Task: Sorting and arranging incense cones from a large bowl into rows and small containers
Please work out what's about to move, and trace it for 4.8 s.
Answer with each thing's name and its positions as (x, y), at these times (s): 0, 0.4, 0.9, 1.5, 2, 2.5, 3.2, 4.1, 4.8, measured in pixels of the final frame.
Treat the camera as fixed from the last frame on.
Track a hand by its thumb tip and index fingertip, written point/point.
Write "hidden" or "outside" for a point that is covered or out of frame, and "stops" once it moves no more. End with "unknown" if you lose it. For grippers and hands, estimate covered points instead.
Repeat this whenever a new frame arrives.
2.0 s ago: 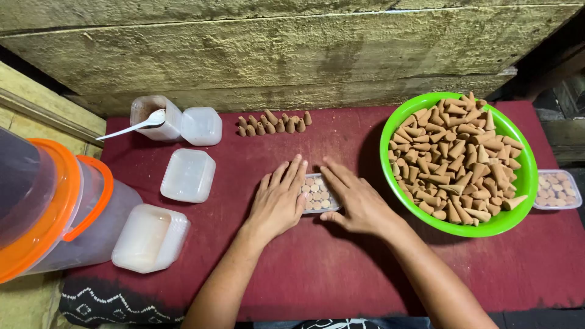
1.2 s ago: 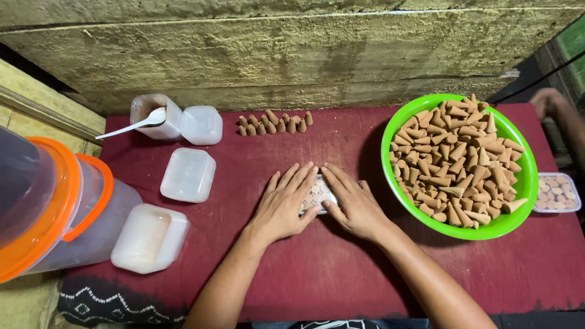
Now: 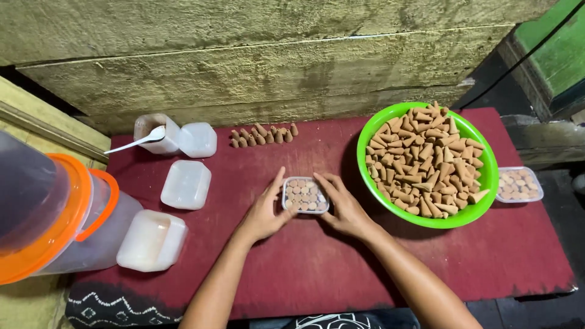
clear lidded container of incense cones: (305, 196) (308, 176) (312, 184) (311, 192) (314, 187) (302, 189) (288, 183) (301, 187) (308, 196)
left hand: (297, 210)/(282, 167) (305, 173)/(298, 152) (310, 188)/(303, 170) (293, 180)/(305, 177) (304, 181)/(306, 165) (286, 178)/(300, 166) (264, 171)/(272, 166) (276, 175)/(291, 173) (295, 176)/(304, 166)
right hand: (321, 215)/(314, 174) (318, 188)/(326, 143) (310, 185)/(316, 161) (332, 175)/(315, 169) (307, 179)/(314, 158) (313, 169)/(302, 164) (308, 176)/(298, 162) (323, 170)/(307, 164) (304, 178)/(306, 168)

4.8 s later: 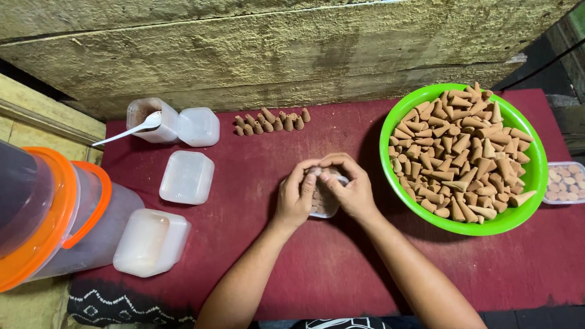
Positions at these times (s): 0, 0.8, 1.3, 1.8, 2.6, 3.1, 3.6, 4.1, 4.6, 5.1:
clear lidded container of incense cones: (324, 195) (311, 183) (319, 185) (316, 167) (315, 168) (312, 156) (313, 137) (308, 138) (307, 188) (350, 140)
left hand: (310, 173)/(320, 161) (284, 172)/(295, 167) (295, 169)/(308, 165) (295, 166)/(290, 135) (310, 174)/(303, 165) (304, 153)/(299, 138) (305, 127)/(306, 126) (298, 123)/(300, 121) (276, 176)/(292, 162) (265, 177)/(291, 161)
right hand: (319, 173)/(321, 162) (326, 169)/(317, 157) (341, 169)/(325, 154) (319, 179)/(329, 149) (325, 178)/(326, 161) (325, 160)/(330, 134) (320, 122)/(319, 110) (315, 123)/(315, 112) (326, 221)/(326, 183) (391, 133)/(375, 96)

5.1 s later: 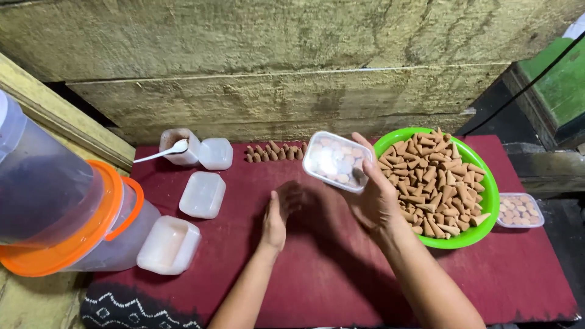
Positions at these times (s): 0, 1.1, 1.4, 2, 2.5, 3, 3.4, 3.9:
clear lidded container of incense cones: (337, 162) (308, 170) (315, 184) (320, 189) (314, 195) (312, 196) (322, 167) (329, 165)
left hand: (271, 193)/(293, 182) (289, 160)/(286, 139) (303, 179)/(293, 168) (322, 192)/(311, 162) (304, 200)/(306, 179) (304, 195)/(303, 187) (282, 157)/(299, 147) (291, 163)/(298, 147)
right hand: (363, 155)/(355, 133) (357, 176)/(332, 164) (353, 188)/(334, 177) (314, 197)/(330, 158) (319, 202)/(321, 174) (326, 191)/(323, 183) (355, 163)/(338, 143) (366, 156)/(352, 137)

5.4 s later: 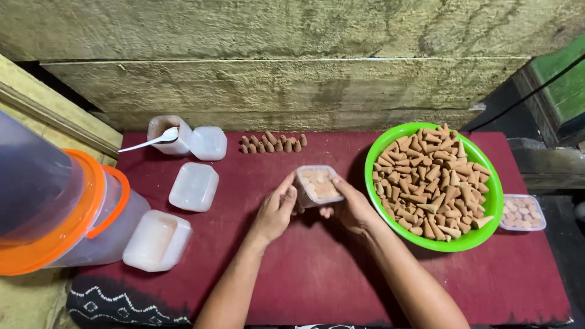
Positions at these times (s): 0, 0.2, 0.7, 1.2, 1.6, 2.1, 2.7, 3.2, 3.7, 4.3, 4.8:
clear lidded container of incense cones: (319, 186) (320, 189) (319, 196) (261, 171) (260, 175) (301, 192) (334, 227) (430, 286) (507, 298) (519, 264) (522, 253)
left hand: (292, 186)/(296, 170) (297, 191)/(306, 167) (264, 178)/(279, 166) (245, 171)/(244, 158) (237, 161)/(243, 147) (281, 179)/(286, 165) (323, 234)/(320, 212) (417, 307)/(419, 265) (487, 311)/(499, 274) (498, 281)/(501, 248) (505, 272)/(501, 238)
right hand: (333, 178)/(320, 176) (331, 178)/(325, 168) (323, 190)/(328, 165) (332, 190)/(329, 174) (339, 194)/(334, 183) (338, 202)/(327, 185) (343, 254)/(357, 206) (448, 315)/(454, 263) (505, 319)/(543, 283) (525, 289)/(557, 256) (527, 277)/(556, 249)

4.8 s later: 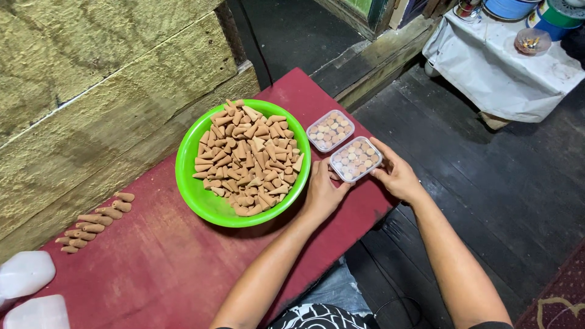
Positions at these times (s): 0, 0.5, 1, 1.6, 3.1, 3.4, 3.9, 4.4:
clear lidded container of incense cones: (356, 159) (355, 157) (360, 146) (336, 125) (331, 124) stops
left hand: (350, 185)/(333, 160) (351, 182)/(333, 159) (354, 173)/(331, 144) (336, 162)/(316, 137) (340, 169)/(313, 139) (339, 170)/(312, 140) (328, 221)/(309, 187) (224, 292)/(224, 271)
right hand: (370, 174)/(371, 139) (370, 171)/(372, 138) (375, 160)/(381, 125) (351, 136)/(356, 106) (350, 148)/(351, 106) (350, 148)/(351, 107) (374, 159)/(374, 132) (287, 236)/(280, 230)

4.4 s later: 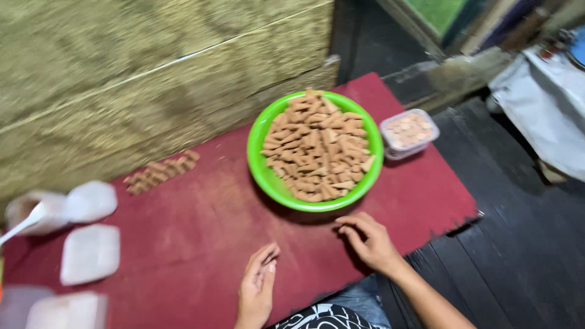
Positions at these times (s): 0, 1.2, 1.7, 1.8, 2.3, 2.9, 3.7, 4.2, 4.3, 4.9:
brown incense cone: hidden hidden hidden hidden hidden (275, 167) (176, 199) (142, 213) (143, 211) (147, 213)
brown incense cone: hidden hidden hidden hidden hidden (328, 152) (223, 179) (161, 201) stops
left hand: (272, 266)/(274, 247) (192, 251)/(197, 250) (306, 151)/(307, 141) (310, 139)/(313, 134) (309, 137)/(307, 136) (288, 162)/(288, 157) (174, 196)/(173, 194) (142, 212)/(141, 207) (145, 211)/(144, 205) (152, 216)/(149, 206)
right hand: (344, 229)/(337, 221) (293, 225)/(283, 222) (345, 147)/(341, 141) (345, 147)/(341, 140) (337, 156)/(327, 146) (326, 159)/(327, 149) (223, 185)/(219, 176) (164, 207)/(161, 201) stops

